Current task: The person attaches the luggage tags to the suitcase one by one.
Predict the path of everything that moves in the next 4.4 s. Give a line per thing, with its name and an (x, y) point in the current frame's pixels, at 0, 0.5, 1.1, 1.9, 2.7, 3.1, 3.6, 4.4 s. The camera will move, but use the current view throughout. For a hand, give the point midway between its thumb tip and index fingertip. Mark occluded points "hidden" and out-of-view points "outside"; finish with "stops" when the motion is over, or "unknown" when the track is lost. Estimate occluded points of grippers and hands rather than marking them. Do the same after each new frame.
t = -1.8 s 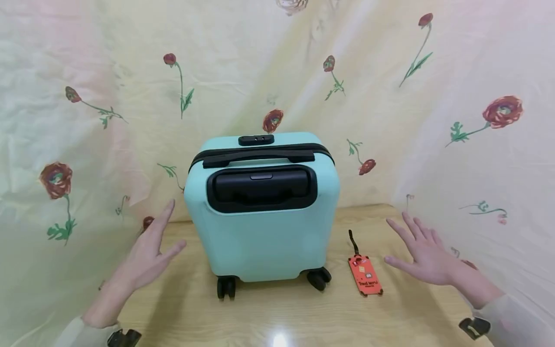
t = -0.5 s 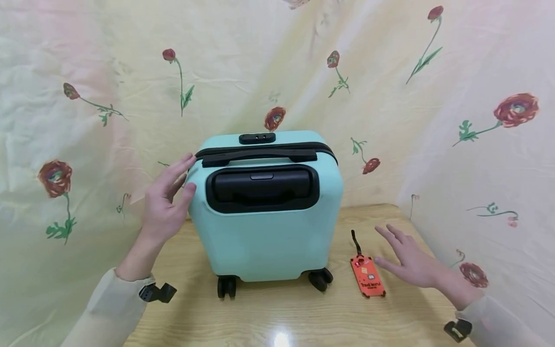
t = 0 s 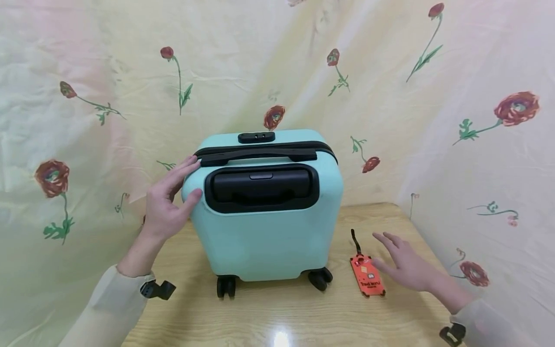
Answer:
orange luggage tag with black strap: (368, 276) (367, 275) (363, 272) (366, 265) (382, 239) (392, 222) (397, 211) (412, 194)
right hand: (381, 247) (372, 263) (366, 270) (373, 263) (388, 240) (398, 221) (403, 215) (417, 197)

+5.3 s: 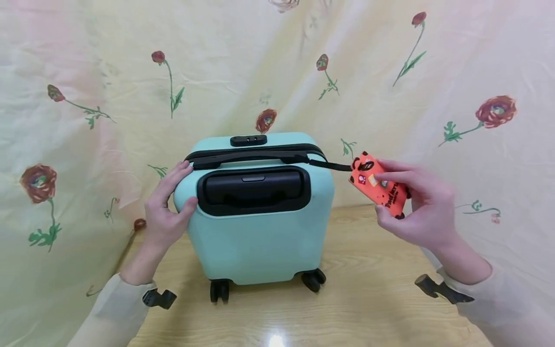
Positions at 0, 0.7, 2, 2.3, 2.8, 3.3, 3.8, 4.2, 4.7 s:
orange luggage tag with black strap: (380, 185) (350, 176) (307, 155) (298, 155) (284, 155) (277, 162) (279, 172) (278, 178) (267, 184)
left hand: (205, 180) (203, 181) (203, 181) (202, 174) (224, 145) (234, 153) (234, 151) (237, 136) (257, 121)
right hand: (392, 192) (358, 180) (310, 161) (301, 160) (287, 159) (285, 169) (288, 183) (283, 186) (278, 173)

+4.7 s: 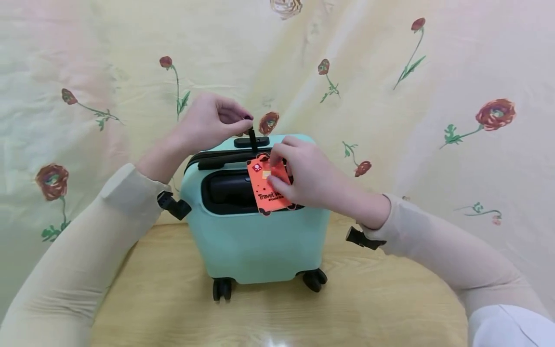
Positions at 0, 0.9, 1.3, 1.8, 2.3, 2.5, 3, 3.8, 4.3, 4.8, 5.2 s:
left hand: (260, 123) (273, 135) (270, 143) (268, 149) (269, 150) stops
right hand: (280, 174) (273, 156) (273, 151) (274, 147) (276, 144) (275, 144) (272, 147) (272, 142) (274, 142) (275, 142) (278, 147)

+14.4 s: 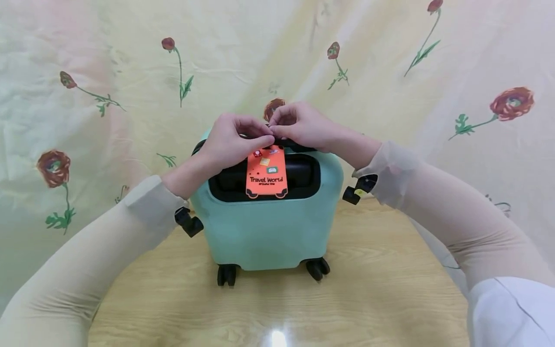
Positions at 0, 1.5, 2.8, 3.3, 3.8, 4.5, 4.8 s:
right hand: (277, 131) (277, 127) (281, 110) (283, 106) (279, 112) stops

